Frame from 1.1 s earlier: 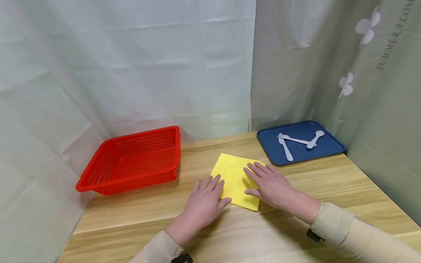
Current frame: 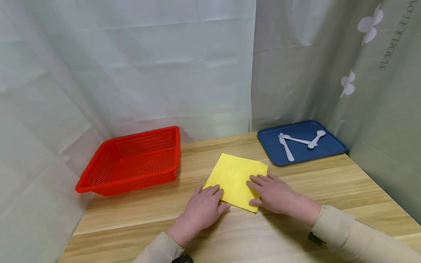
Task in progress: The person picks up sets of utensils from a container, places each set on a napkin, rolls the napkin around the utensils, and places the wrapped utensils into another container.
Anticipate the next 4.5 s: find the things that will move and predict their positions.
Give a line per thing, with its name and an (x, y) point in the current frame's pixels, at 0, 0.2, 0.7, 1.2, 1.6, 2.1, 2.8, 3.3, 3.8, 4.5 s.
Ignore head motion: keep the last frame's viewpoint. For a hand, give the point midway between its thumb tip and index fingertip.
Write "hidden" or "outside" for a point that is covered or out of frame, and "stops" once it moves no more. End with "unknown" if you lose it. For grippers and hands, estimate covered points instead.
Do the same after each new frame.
left hand: (219, 200) (218, 198) (215, 196) (214, 194) (215, 194) (214, 193) (214, 194) (213, 195) stops

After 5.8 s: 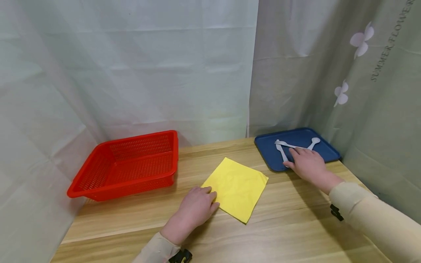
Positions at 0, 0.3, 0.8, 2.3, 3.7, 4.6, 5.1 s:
white plastic knife: (283, 154) (283, 154) (283, 154) (277, 152) (272, 153) (261, 156) (253, 159)
right hand: (281, 157) (282, 158) (281, 162) (283, 161) (279, 162) (268, 165) (259, 167)

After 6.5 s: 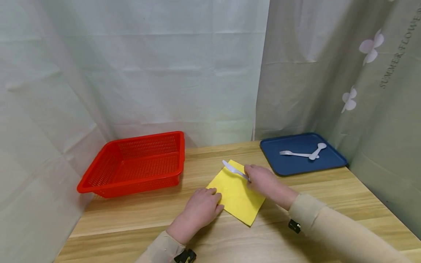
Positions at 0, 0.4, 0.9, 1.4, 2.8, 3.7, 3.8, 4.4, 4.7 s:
right hand: (242, 180) (241, 183) (242, 184) (238, 186) (230, 193) stops

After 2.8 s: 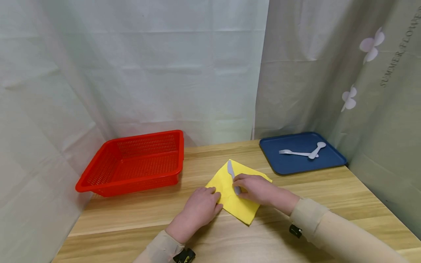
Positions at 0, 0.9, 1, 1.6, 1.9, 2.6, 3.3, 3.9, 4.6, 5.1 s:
right hand: (230, 192) (227, 191) (227, 191) (227, 191) (227, 191) (227, 192) (227, 192) (228, 186) (241, 174) (253, 167)

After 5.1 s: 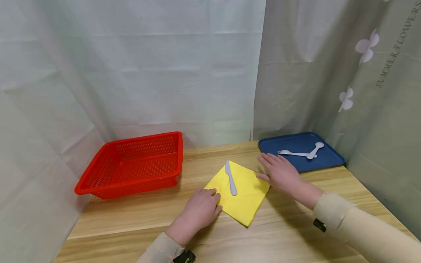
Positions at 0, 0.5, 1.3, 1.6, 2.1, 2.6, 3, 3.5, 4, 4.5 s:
right hand: (251, 167) (262, 162) (278, 156) (283, 153) (293, 151) (299, 151) (304, 154) (307, 157) stops

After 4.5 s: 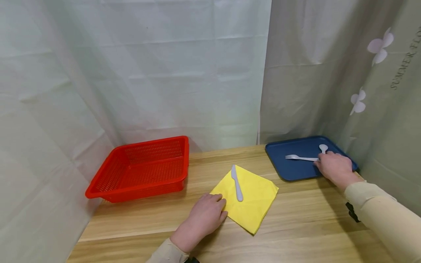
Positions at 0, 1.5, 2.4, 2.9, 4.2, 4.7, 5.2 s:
white plastic spoon: (324, 153) (313, 155) (312, 156) (308, 154) (289, 158) (283, 158) (277, 161)
right hand: (314, 162) (318, 162) (320, 163) (315, 162) (294, 164) (286, 165) (279, 168)

